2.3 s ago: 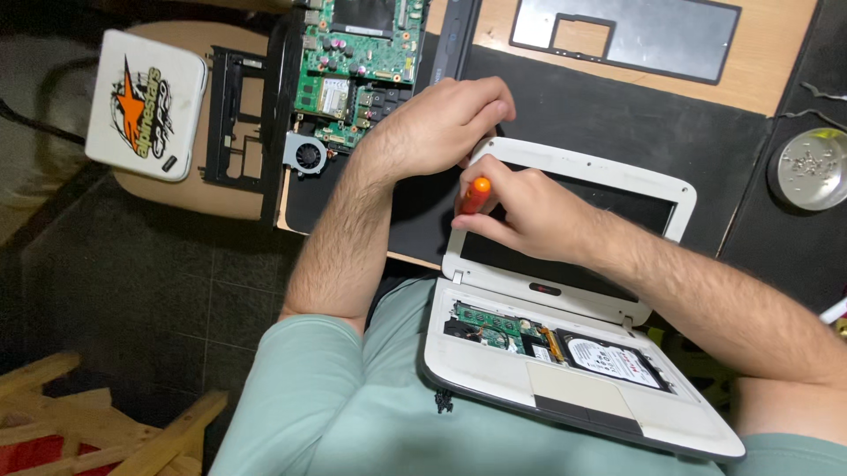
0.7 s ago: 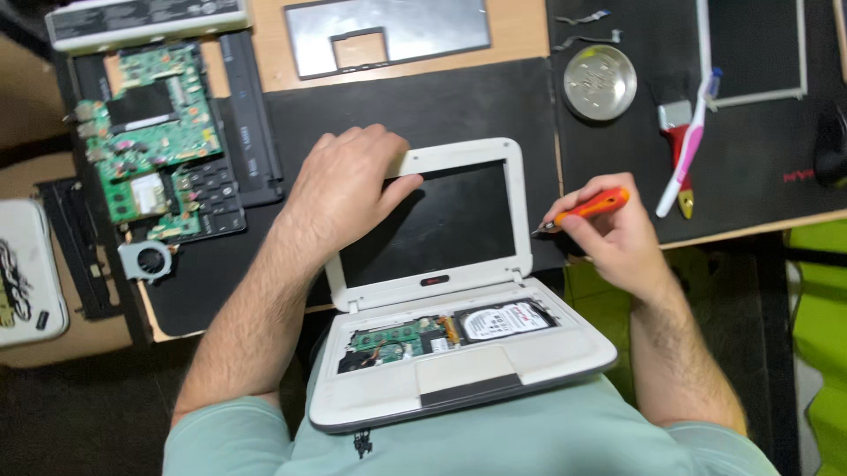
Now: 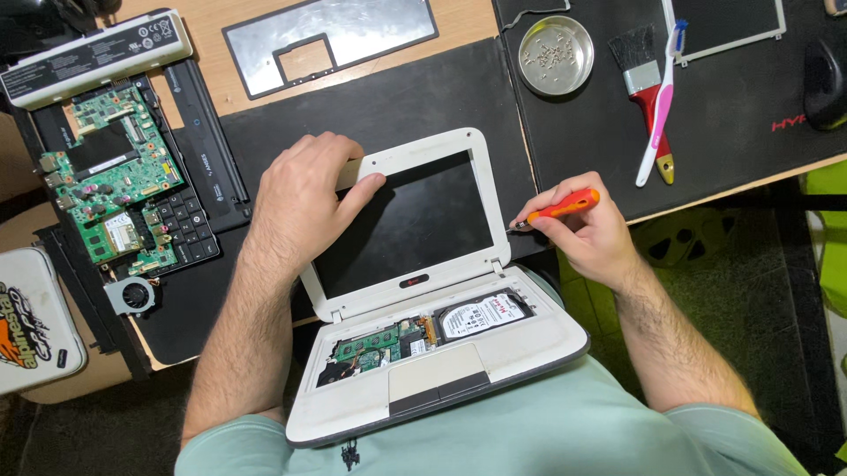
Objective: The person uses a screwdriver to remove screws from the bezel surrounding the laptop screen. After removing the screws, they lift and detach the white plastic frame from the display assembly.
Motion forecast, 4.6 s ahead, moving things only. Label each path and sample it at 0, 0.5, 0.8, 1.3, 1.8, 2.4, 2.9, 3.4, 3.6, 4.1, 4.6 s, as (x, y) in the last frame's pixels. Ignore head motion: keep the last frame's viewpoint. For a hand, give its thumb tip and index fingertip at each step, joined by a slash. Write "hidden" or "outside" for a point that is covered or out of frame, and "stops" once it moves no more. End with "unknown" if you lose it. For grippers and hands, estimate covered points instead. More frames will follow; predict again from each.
orange-red screwdriver: (556, 212) (556, 212) (550, 222) (558, 209) (359, 251) (559, 181) (554, 217) (555, 215) (554, 204) (490, 20) outside
white plastic screen bezel: (401, 222) (402, 222) (403, 221) (390, 225) (390, 231) (396, 234) (406, 226) (401, 215) (387, 207) (309, 12) outside
small white laptop: (418, 295) (419, 294) (419, 294) (407, 298) (390, 309) (394, 310) (403, 304) stops
left hand: (374, 179)/(358, 164) (375, 178)/(359, 163) (375, 176)/(359, 162) (332, 197)/(321, 169) (300, 222)/(297, 193) (308, 309)/(298, 272) (306, 302)/(293, 274) (315, 311)/(303, 290) (310, 306)/(295, 276) (261, 142)/(205, 90) (254, 92)/(225, 55)
right hand: (533, 216)/(551, 201) (531, 218)/(553, 203) (521, 231)/(545, 215) (525, 221)/(553, 199) (359, 271)/(348, 238) (521, 186)/(551, 169) (522, 238)/(541, 214) (518, 235)/(545, 207) (510, 233)/(545, 198) (441, 66)/(478, 7) (426, 36)/outside

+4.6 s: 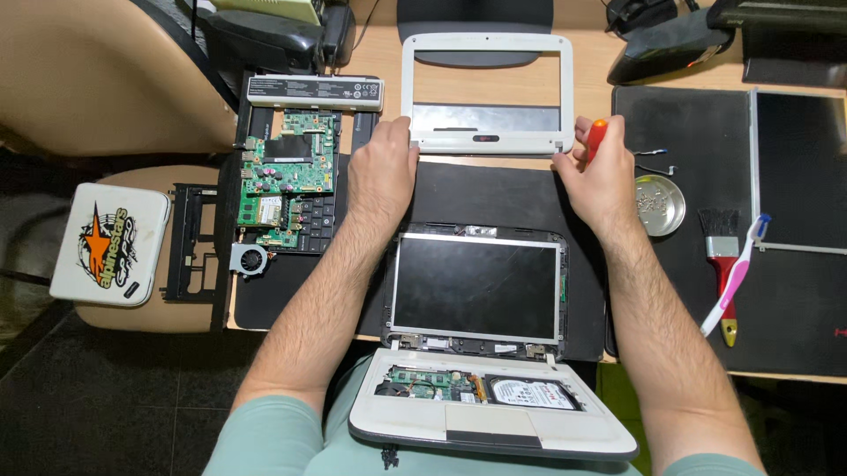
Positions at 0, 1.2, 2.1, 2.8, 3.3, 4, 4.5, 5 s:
orange-red screwdriver: (594, 139) (579, 155) (545, 170) (542, 167) (543, 167) (596, 193) (602, 242) (596, 238)
white plastic screen bezel: (487, 94) (480, 126) stops
left hand: (414, 152)/(407, 122) (415, 180)/(425, 159) (450, 185)/(436, 162) (441, 185)/(437, 155) (439, 182)/(435, 156) (416, 237)/(423, 233) (398, 285)/(401, 284) (399, 282)/(400, 282)
right hand: (555, 157)/(587, 134) (551, 187)/(572, 150) (538, 189)/(545, 177) (537, 188)/(540, 168) (533, 191)/(538, 158) (588, 187)/(590, 180) (589, 232)/(603, 233) (578, 239)/(616, 194)

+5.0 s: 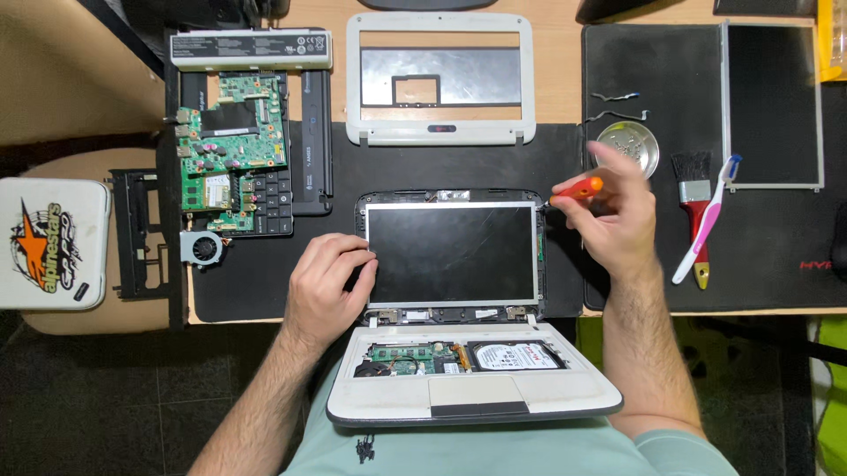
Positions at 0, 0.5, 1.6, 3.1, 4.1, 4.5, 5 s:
orange-red screwdriver: (574, 192) (565, 198) (568, 196) (575, 184) (717, 161) (583, 182) (366, 275)
left hand: (372, 257)/(373, 257) (373, 257)/(373, 258) (372, 258)/(372, 258) (375, 257)/(374, 258) (377, 257)/(373, 257) (341, 274)/(354, 231) (360, 308)/(353, 241)
right hand: (556, 194)/(593, 144) (580, 195)/(578, 188) (596, 181)/(586, 174) (605, 174)/(571, 153) (698, 146)/(702, 149) (551, 187)/(564, 176) (359, 294)/(353, 268)

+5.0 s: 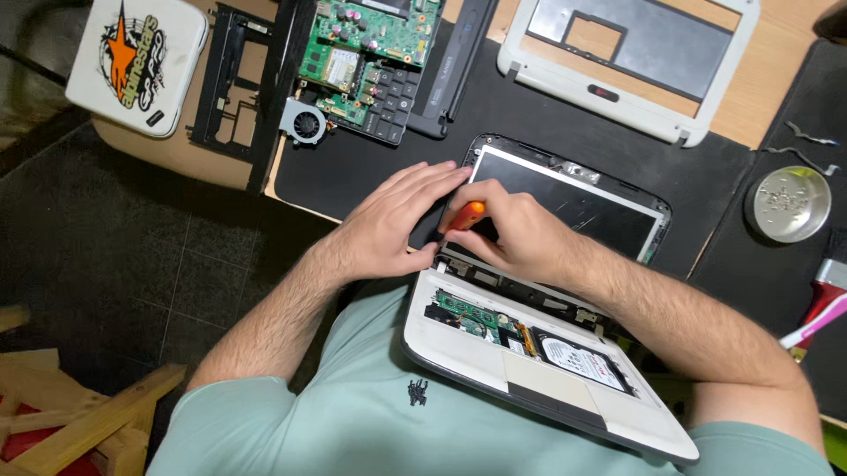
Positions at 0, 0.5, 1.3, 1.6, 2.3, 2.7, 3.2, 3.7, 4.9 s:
orange-red screwdriver: (464, 217) (460, 225) (450, 233) (439, 242) (441, 239) (437, 242) (445, 238) (438, 240) (443, 230)
right hand: (449, 232)/(455, 204) (454, 236)/(452, 213) (443, 246)/(444, 223) (437, 247)/(433, 235) (430, 243)/(423, 237) (439, 235)/(422, 244) (433, 254)/(430, 228) (444, 225)/(418, 236) (437, 227)/(425, 229)

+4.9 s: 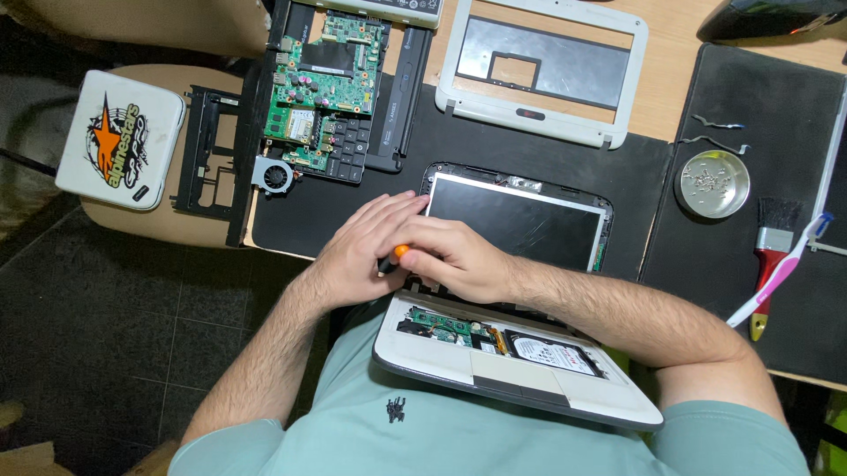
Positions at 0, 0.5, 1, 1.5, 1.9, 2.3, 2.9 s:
orange-red screwdriver: (402, 253) (410, 254) (399, 251) (415, 232) (420, 225) (423, 234) (437, 237)
left hand: (408, 271)/(425, 204) (412, 276)/(425, 205) (405, 273)/(425, 206) (409, 269)/(418, 224) (415, 259)/(407, 248) (406, 239)/(410, 246) (420, 230)/(431, 218)
right hand: (395, 250)/(387, 255) (398, 281)/(395, 243) (397, 254)/(380, 243) (420, 224)/(394, 214) (423, 219)/(401, 209) (408, 254)/(409, 230) (434, 241)/(436, 221)

